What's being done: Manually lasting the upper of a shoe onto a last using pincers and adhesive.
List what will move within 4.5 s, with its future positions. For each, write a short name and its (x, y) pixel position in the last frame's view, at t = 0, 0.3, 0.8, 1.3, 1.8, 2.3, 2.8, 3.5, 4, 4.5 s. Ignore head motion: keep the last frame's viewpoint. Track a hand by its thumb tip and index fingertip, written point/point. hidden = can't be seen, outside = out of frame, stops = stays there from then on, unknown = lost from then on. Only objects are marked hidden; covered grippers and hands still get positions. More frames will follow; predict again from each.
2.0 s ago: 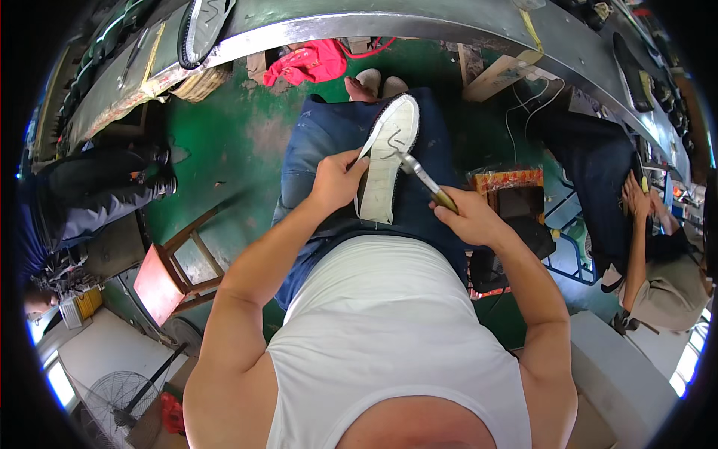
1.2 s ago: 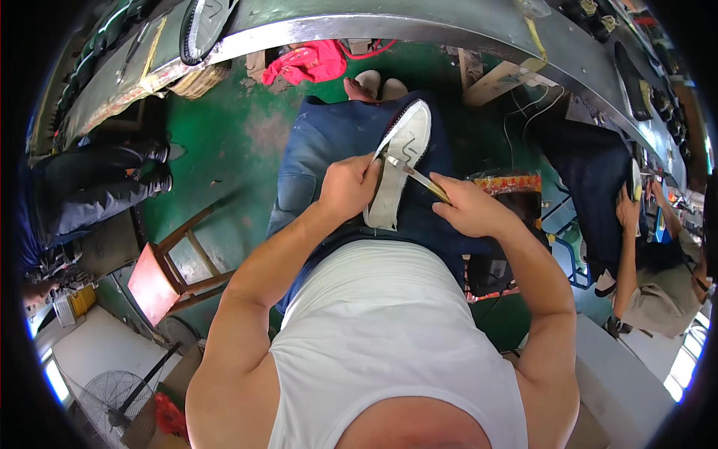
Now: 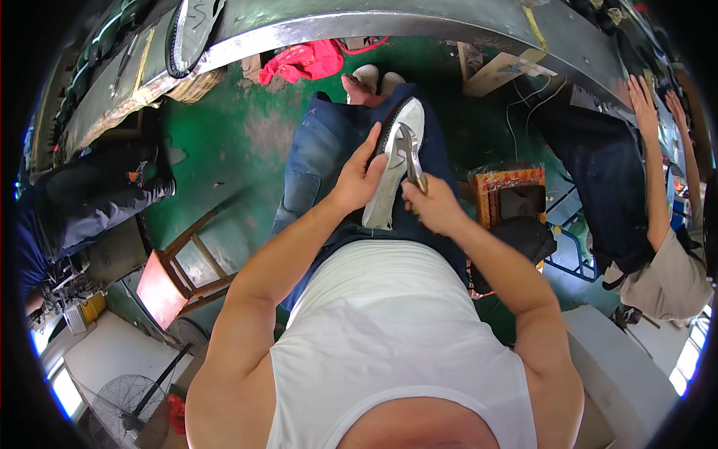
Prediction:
metal lasting pincers: (412, 159) (428, 172) (415, 134) (418, 158) (394, 194) (410, 210) (412, 223) (434, 168) (445, 166) (442, 160)
black shoe on last: (392, 163) (394, 165) (394, 165) (393, 163) (394, 164) (399, 164) (399, 166) (342, 41) outside outside
black shoe on last with loose lace: (193, 31) (193, 31) (193, 31) (193, 31) (193, 31) (193, 31) (193, 31) (193, 31) (193, 31) (199, 47)
left hand: (383, 157)/(378, 125) (383, 158)/(398, 135) (389, 157)/(391, 122) (391, 157)/(380, 132) (399, 160)/(396, 145) (388, 179)/(382, 139) (383, 206)/(367, 161) (303, 83)/(302, 55) outside outside
right hand: (404, 186)/(409, 194) (429, 186)/(422, 196) (422, 150)/(434, 166) (425, 181)/(433, 188) (427, 213)/(425, 197) (438, 227)/(438, 218) (440, 234)/(441, 226) (436, 181)/(430, 190) (446, 180)/(439, 189) (445, 174)/(436, 184)

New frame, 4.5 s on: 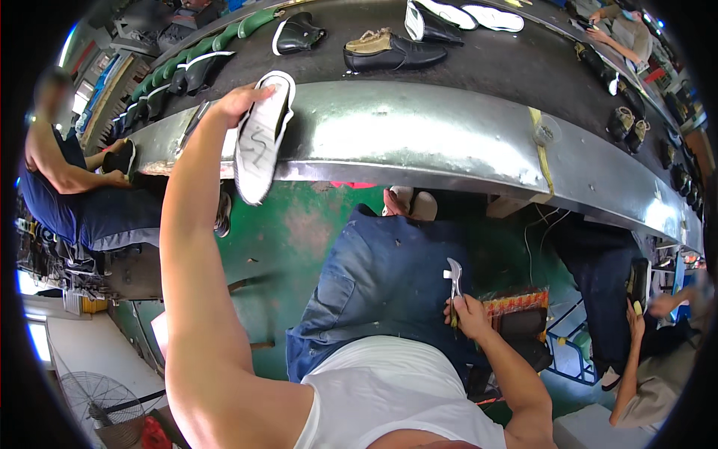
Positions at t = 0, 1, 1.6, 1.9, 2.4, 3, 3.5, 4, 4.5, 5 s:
metal lasting pincers: (455, 285) (429, 289) (462, 260) (447, 264) (427, 275) (440, 264) (466, 234) (431, 318) (409, 310) (439, 289)
black shoe on last with loose lace: (263, 137) (398, 281) (403, 295) (403, 307) (407, 294) (422, 279) (421, 259) (421, 280) (425, 272) (426, 277)
left hand: (274, 86)/(278, 93) (392, 258)/(402, 230) (392, 324)/(403, 273) (394, 332)/(409, 282) (370, 311)/(402, 269) (383, 226)/(386, 226) (398, 255)/(405, 252) (398, 318)/(398, 274) (387, 265)/(396, 266) (406, 287)/(412, 263)
right hand: (456, 298)/(448, 306) (427, 319)/(421, 314) (440, 291)/(437, 274) (428, 289)/(427, 278) (421, 329)/(436, 273) (435, 314)/(448, 264) (431, 270)/(452, 252) (439, 338)/(440, 326) (415, 331)/(423, 324) (447, 307)/(453, 299)

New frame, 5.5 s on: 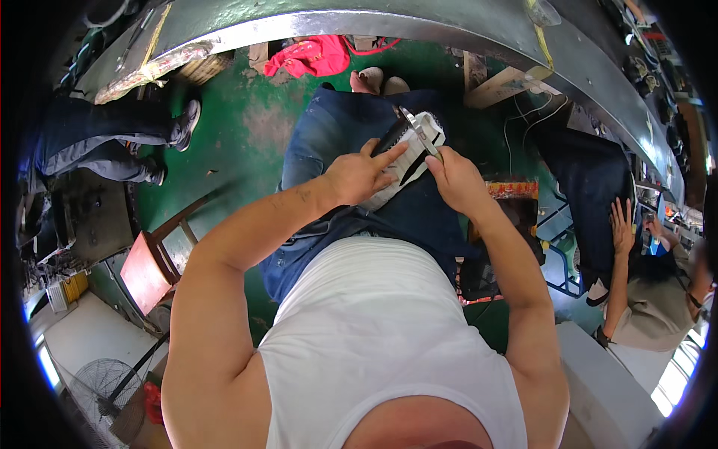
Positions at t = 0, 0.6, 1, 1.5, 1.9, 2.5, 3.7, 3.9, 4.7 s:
metal lasting pincers: (422, 136) (419, 158) (465, 160) (421, 177) (422, 177) (415, 174) (443, 162) (425, 145) (399, 180)
black shoe on last with loose lace: (402, 159) (395, 157) (398, 126) (391, 160) (392, 161) (396, 165) (407, 160) (405, 161) (399, 158)
left hand: (389, 175)/(404, 143) (366, 200)/(367, 139) (402, 127)/(390, 66) (367, 154)/(376, 127) (373, 156)/(369, 152) (374, 161)/(373, 143) (393, 169)/(406, 137) (394, 170)/(408, 143) (378, 191)/(370, 147)
right hand: (427, 160)/(436, 156) (421, 186)/(424, 189) (466, 172)/(450, 175) (422, 202)/(429, 197) (428, 201)/(433, 198) (440, 193)/(448, 186) (442, 181)/(436, 192) (427, 161)/(435, 170) (415, 200)/(426, 199)

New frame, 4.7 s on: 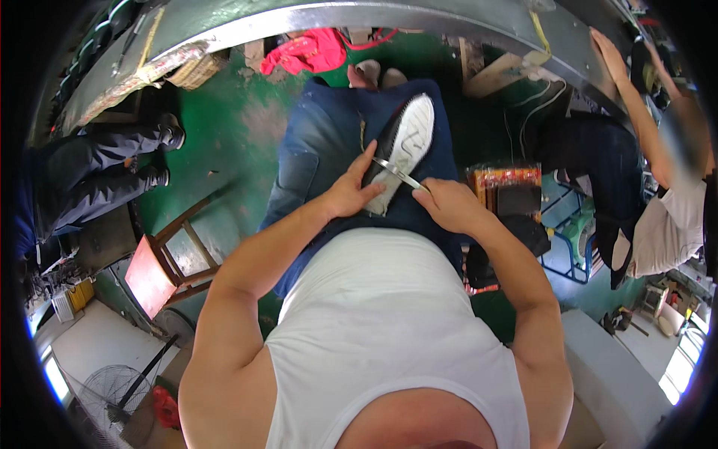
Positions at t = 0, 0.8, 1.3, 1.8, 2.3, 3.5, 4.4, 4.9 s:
metal lasting pincers: (401, 175) (479, 53) (467, 0) (464, 4) (468, 8) (467, 10) (426, 135) (439, 130)
black shoe on last with loose lace: (401, 153) (363, 15) (369, 24) outside outside outside outside hidden
black ankle boot on last: hidden hidden outside outside outside outside (374, 128) (386, 149)
left hand: (380, 186)/(371, 143) (322, 6)/(382, 4) (332, 13)/(385, 18) outside outside outside (355, 73)/(348, 60) (392, 142)/(373, 86)
right hand: (417, 194)/(429, 194) (487, 81)/(501, 70) (477, 14)/(489, 2) (480, 22)/(492, 5) (485, 29)/(496, 9) (483, 26)/(494, 10) (400, 183)/(406, 140) (421, 156)/(424, 147)

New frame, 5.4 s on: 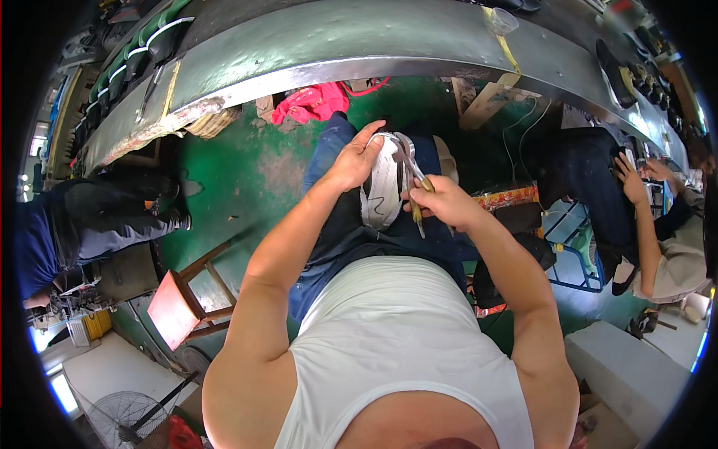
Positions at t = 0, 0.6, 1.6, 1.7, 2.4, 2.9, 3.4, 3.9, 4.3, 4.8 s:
metal lasting pincers: (414, 174) (410, 172) (430, 160) (434, 160) (441, 175) (418, 195) (407, 192) (411, 177) (427, 180) (402, 173)
black ankle boot on last: (384, 182) (385, 183) (385, 179) (383, 182) (394, 180) (396, 182) (393, 180) (398, 177) (397, 178) (387, 182)
left hand: (381, 139)/(384, 126) (382, 139)/(388, 126) (373, 169)/(361, 152) (369, 179)/(364, 152) (396, 212)/(368, 169) (399, 211)/(361, 178) (359, 172)/(371, 166) (377, 180)/(369, 163) (392, 196)/(393, 168) (386, 204)/(375, 171)
right hand: (411, 194)/(406, 192) (409, 189)/(415, 190) (420, 179)/(429, 187) (413, 179)/(425, 183) (440, 197)/(438, 193) (441, 210)/(432, 193) (425, 207)/(428, 200) (432, 194)/(435, 182) (440, 204)/(443, 202) (414, 186)/(427, 189)

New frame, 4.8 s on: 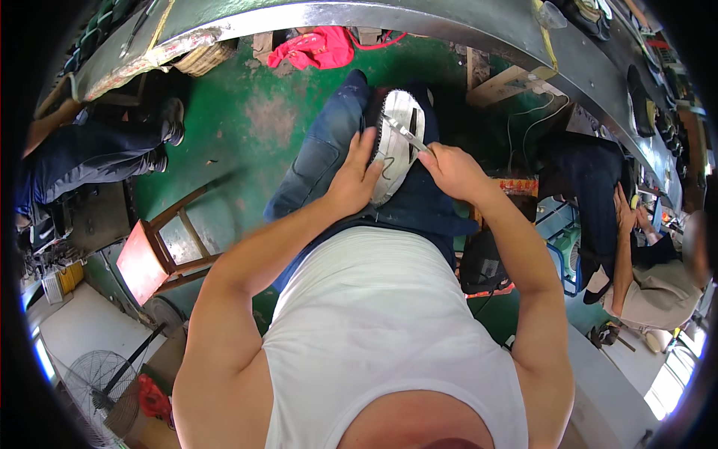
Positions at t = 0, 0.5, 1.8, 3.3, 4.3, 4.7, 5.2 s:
metal lasting pincers: (409, 137) (453, 152) (432, 171) (412, 166) (407, 143) (411, 143) (413, 153)
black ankle boot on last: (394, 144) (396, 132) (404, 155) (394, 144) (390, 142) (392, 143) (398, 138)
left hand: (386, 167)/(380, 130) (373, 171)/(363, 120) (379, 143)/(384, 134) (379, 136)/(380, 121) (381, 138)/(365, 115) (383, 142)/(367, 116) (390, 146)/(386, 109)
right hand: (420, 153)/(432, 158) (449, 176)/(446, 177) (459, 199)/(450, 175) (417, 187)/(423, 183) (419, 167)/(423, 170) (417, 172)/(413, 173) (407, 168)/(412, 181)

